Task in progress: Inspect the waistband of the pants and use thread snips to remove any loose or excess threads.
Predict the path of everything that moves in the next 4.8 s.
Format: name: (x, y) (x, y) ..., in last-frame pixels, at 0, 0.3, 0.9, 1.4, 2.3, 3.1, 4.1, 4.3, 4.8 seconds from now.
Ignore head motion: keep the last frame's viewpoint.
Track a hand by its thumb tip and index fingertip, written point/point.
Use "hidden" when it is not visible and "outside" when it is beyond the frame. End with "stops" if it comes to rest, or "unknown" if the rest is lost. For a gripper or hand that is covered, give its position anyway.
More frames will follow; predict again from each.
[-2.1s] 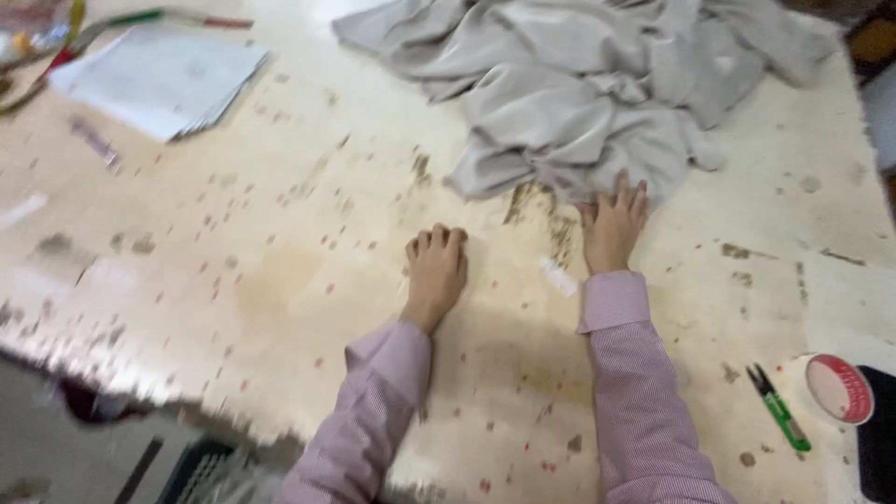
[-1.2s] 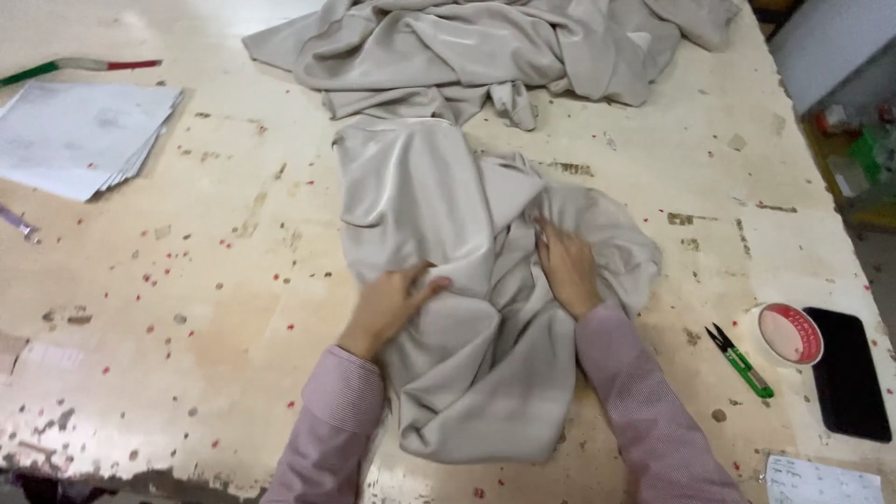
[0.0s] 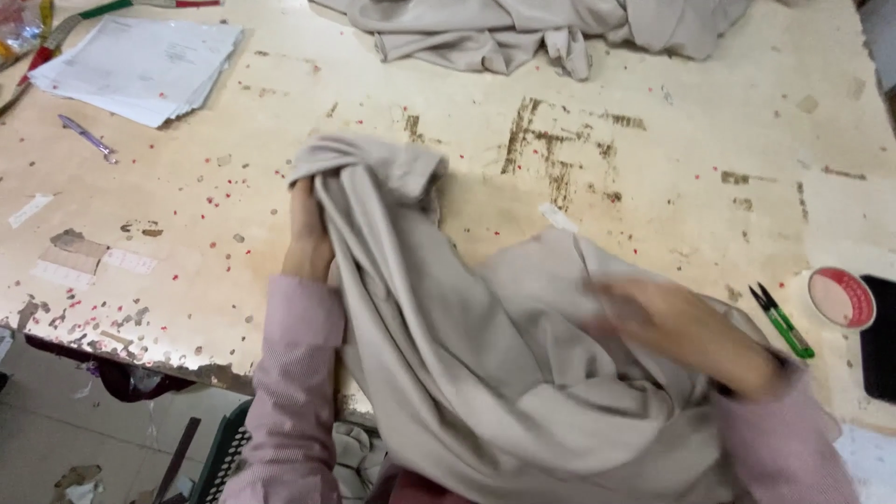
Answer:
light gray pants: (518, 357) (498, 345) (528, 333) (513, 237) (546, 276) (553, 237) (569, 241) (566, 239) (560, 236)
left hand: (361, 218)/(325, 187) (347, 250)/(312, 264) (313, 424)/(332, 378) (342, 175)/(359, 168) (280, 218)/(267, 198) (260, 250)/(275, 249) (290, 282)/(307, 271) (260, 275)/(276, 268) (380, 258)/(382, 250)
right hand: (606, 329)/(602, 292) (509, 228)/(527, 194) (613, 200)/(611, 214) (753, 47)/(747, 47) unknown

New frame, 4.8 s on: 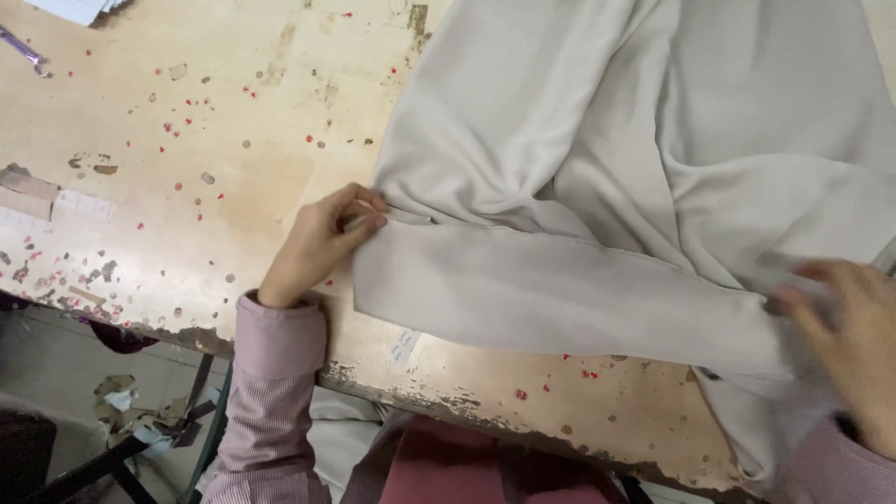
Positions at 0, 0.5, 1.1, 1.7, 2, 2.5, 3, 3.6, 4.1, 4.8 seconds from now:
light gray pants: (623, 196) (628, 163) (647, 192) (642, 189) (672, 160) (780, 124) (760, 152) (711, 164) (676, 190) (678, 175)
left hand: (383, 223)/(385, 212) (383, 205)/(389, 196) (400, 249)/(402, 244) (419, 228)/(429, 205) (470, 206)/(471, 195) (544, 235)/(543, 224) (463, 156)/(471, 143) (409, 143)/(420, 119) (569, 325)/(576, 289) (480, 208)/(473, 204)
right hand: (772, 294)/(792, 275) (539, 231)/(550, 222) (572, 313)/(569, 298) (454, 257)/(450, 242) (602, 277)/(600, 302) (800, 335)/(776, 325) (720, 329)/(735, 316) (682, 296)/(686, 301) (592, 306)/(589, 301) (676, 298)/(671, 299)

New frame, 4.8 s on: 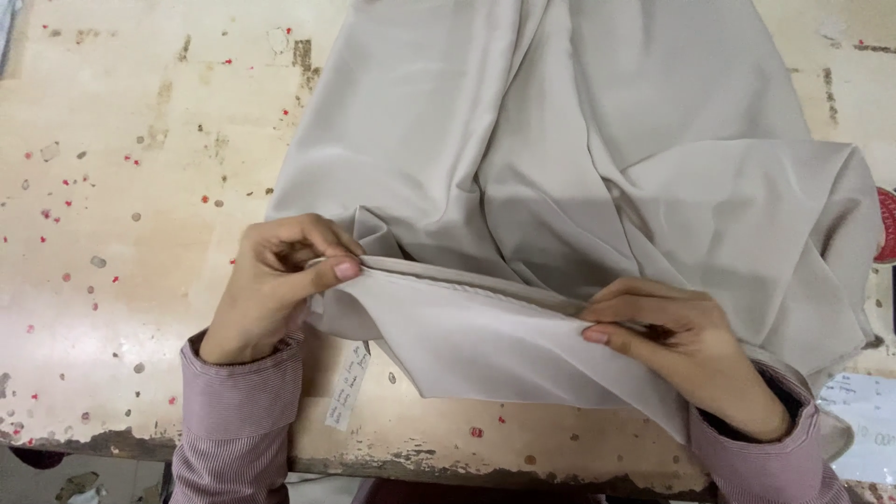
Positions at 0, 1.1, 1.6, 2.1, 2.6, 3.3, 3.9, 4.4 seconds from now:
light gray pants: (560, 203) (552, 201) (554, 212) (548, 209) (552, 214) (550, 216) (540, 195) (502, 174)
left hand: (359, 274)/(349, 271) (274, 196)/(275, 188) (517, 350)/(514, 289) (498, 321)/(502, 321) (478, 348)/(460, 363) (498, 357)/(497, 361) (286, 236)/(287, 232) unknown
right hand: (588, 332)/(586, 333) (582, 316)/(581, 296) (540, 336)/(532, 315) (549, 337)/(548, 328) (563, 344)/(567, 354) (564, 360)/(560, 363) (611, 311)/(583, 286) outside

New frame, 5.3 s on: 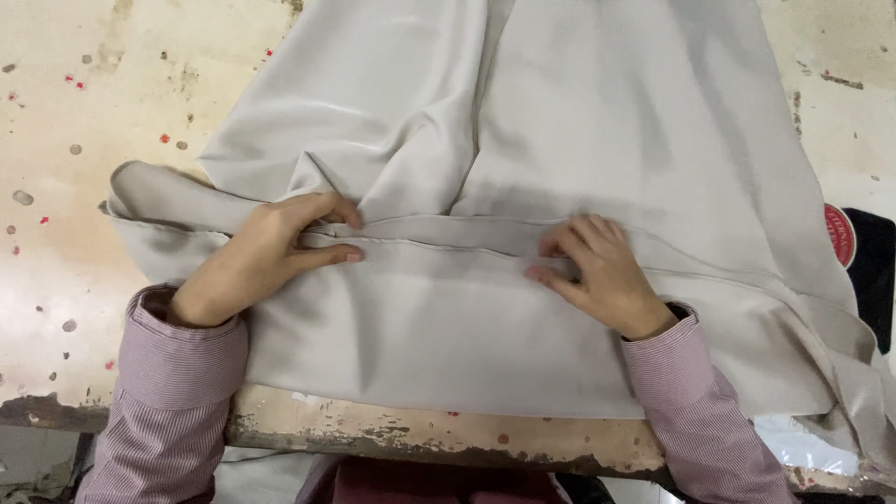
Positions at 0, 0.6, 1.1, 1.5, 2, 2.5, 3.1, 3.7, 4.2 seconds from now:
light gray pants: (511, 210) (497, 206) (487, 202) (484, 193) (488, 185) (510, 189) (524, 199) (491, 200) (464, 231)
left hand: (358, 257)/(357, 232) (338, 222)/(335, 202) (319, 240)/(323, 222) (301, 223)/(299, 209) (292, 216)/(283, 217) (154, 171)/(109, 127) (505, 337)/(497, 323) (212, 366)/(233, 347) (340, 301)/(331, 297)
right hand: (533, 272)/(545, 256) (548, 237)/(556, 236) (597, 265)/(617, 257) (601, 256)/(615, 251) (605, 266)/(616, 249) (600, 315)/(601, 263) (526, 349)/(514, 338) (722, 338)/(711, 290) (767, 366)/(761, 340)

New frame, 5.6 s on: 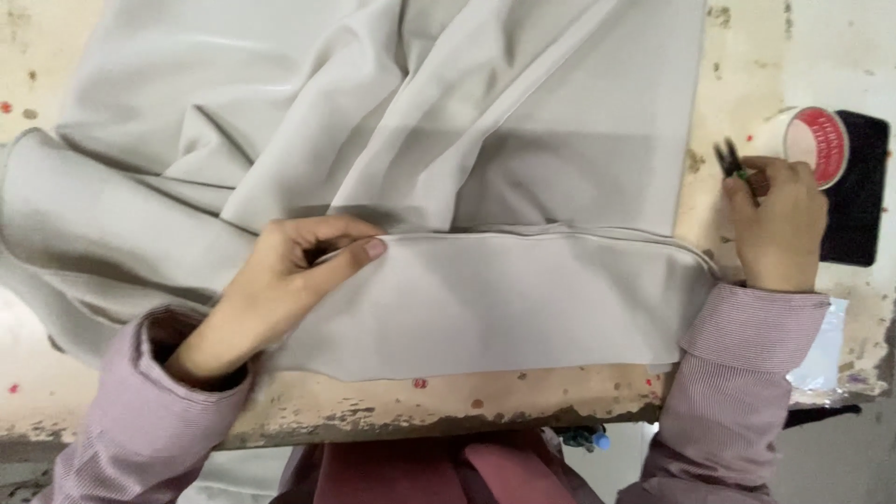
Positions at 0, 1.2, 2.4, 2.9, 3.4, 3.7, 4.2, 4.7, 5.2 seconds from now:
light gray pants: (392, 182) (357, 195) (351, 196) (362, 199) (355, 199) (357, 200) (352, 197) (355, 201) (361, 198)
green thread snips: (736, 172) (491, 311) (536, 294) (514, 312) (521, 299) (507, 312) (512, 290) (513, 306) (484, 310)
left hand: (379, 249)/(389, 255) (428, 324)/(439, 317) (411, 305)/(418, 318) (430, 316)/(432, 319) (429, 323)/(434, 318) (429, 319)/(439, 312) (430, 325)/(437, 320) (419, 307)/(425, 307) (417, 307)/(425, 309)
right hand: (732, 186)/(746, 170) (444, 301)/(455, 313) (476, 290)/(472, 291) (446, 311)/(451, 311) (459, 303)/(464, 309) (447, 310)/(453, 316) (464, 294)/(467, 308) (461, 295)/(459, 305) (444, 301)/(441, 304)

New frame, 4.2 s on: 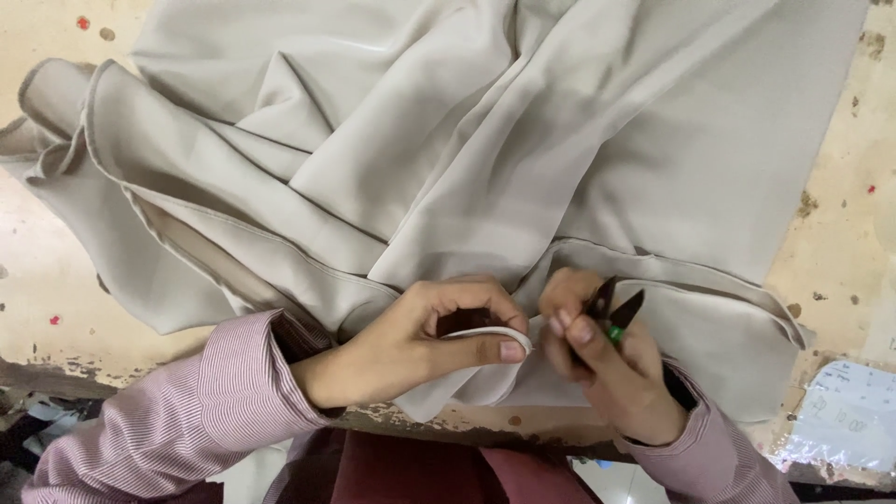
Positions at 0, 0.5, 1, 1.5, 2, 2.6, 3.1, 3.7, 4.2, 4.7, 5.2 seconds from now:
green thread snips: (609, 322) (596, 335) (564, 336) (608, 336) (589, 327) (627, 349) (593, 366) (584, 371) (623, 366) (577, 378) (611, 349)
left hand: (523, 352)/(528, 345) (511, 328)/(516, 327) (505, 325)/(516, 331) (516, 336)/(523, 336) (514, 326)/(524, 331) (516, 322)/(527, 330) (520, 336)/(534, 347) (521, 336)/(534, 346) (516, 332)/(526, 340) (516, 332)/(529, 336) (522, 341)/(529, 335)
right hand: (567, 323)/(560, 336) (549, 317)/(539, 324) (530, 320)/(522, 321) (567, 321)/(551, 338) (545, 318)/(543, 334) (552, 333)/(555, 325) (555, 347)/(548, 355) (548, 347)/(545, 353) (571, 347)/(566, 350) (538, 357)/(538, 353) (553, 335)/(549, 342)

